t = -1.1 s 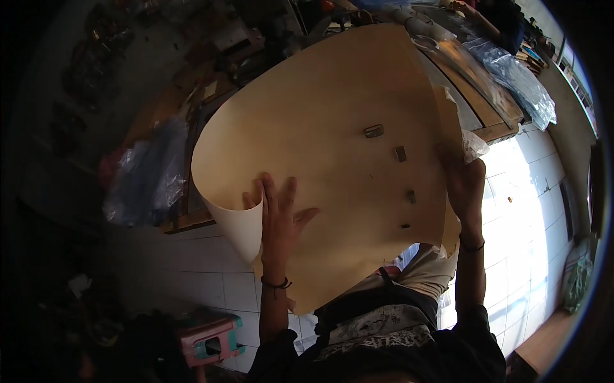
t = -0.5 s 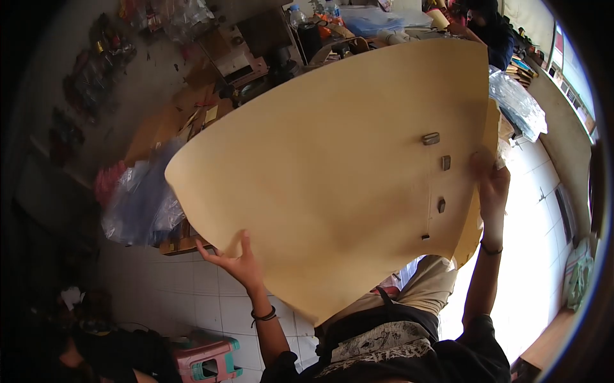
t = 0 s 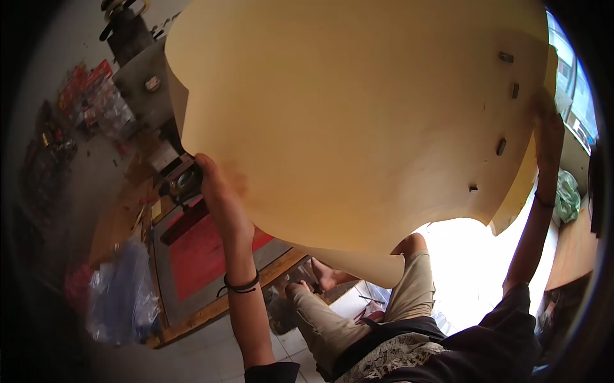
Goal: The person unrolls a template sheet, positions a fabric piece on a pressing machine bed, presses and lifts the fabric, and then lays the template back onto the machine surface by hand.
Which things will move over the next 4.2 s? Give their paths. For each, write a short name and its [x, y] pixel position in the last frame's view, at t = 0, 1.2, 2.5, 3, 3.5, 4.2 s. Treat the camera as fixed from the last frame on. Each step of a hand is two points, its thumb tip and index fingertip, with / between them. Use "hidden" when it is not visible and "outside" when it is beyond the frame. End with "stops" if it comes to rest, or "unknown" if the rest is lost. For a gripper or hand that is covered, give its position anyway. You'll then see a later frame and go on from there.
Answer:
large tan template sheet with metal blocks: [365, 129] [459, 128] [443, 179] [359, 197] [354, 259] [329, 257]
left hand: [195, 157]/[221, 140] [288, 170]/[292, 156] [531, 23]/outside [544, 208]/[537, 194] [482, 303]/[478, 291] [334, 282]/[366, 258]

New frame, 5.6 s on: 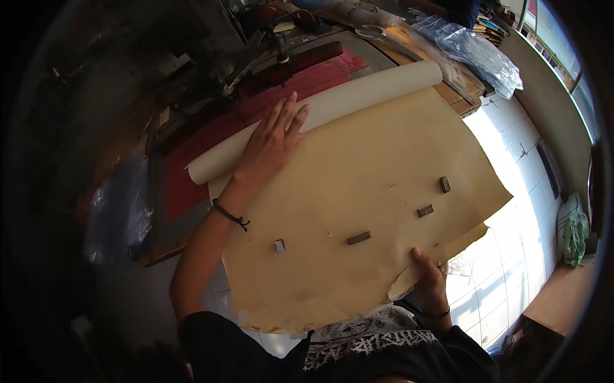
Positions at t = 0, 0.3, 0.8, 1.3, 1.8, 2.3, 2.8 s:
large tan template sheet with metal blocks: [350, 196] [334, 201] [332, 199] [330, 190] [337, 184] [333, 177] [319, 169]
left hand: [300, 132]/[306, 105] [278, 130]/[287, 107] [289, 143]/[281, 111] [286, 126]/[284, 98] [282, 118]/[284, 95] [281, 112]/[281, 94] [268, 107]/[272, 89]
right hand: [416, 251]/[415, 233] [422, 238]/[419, 218] [428, 229]/[425, 208] [433, 222]/[438, 200] [433, 220]/[440, 195] [431, 210]/[437, 189] [413, 200]/[416, 182]

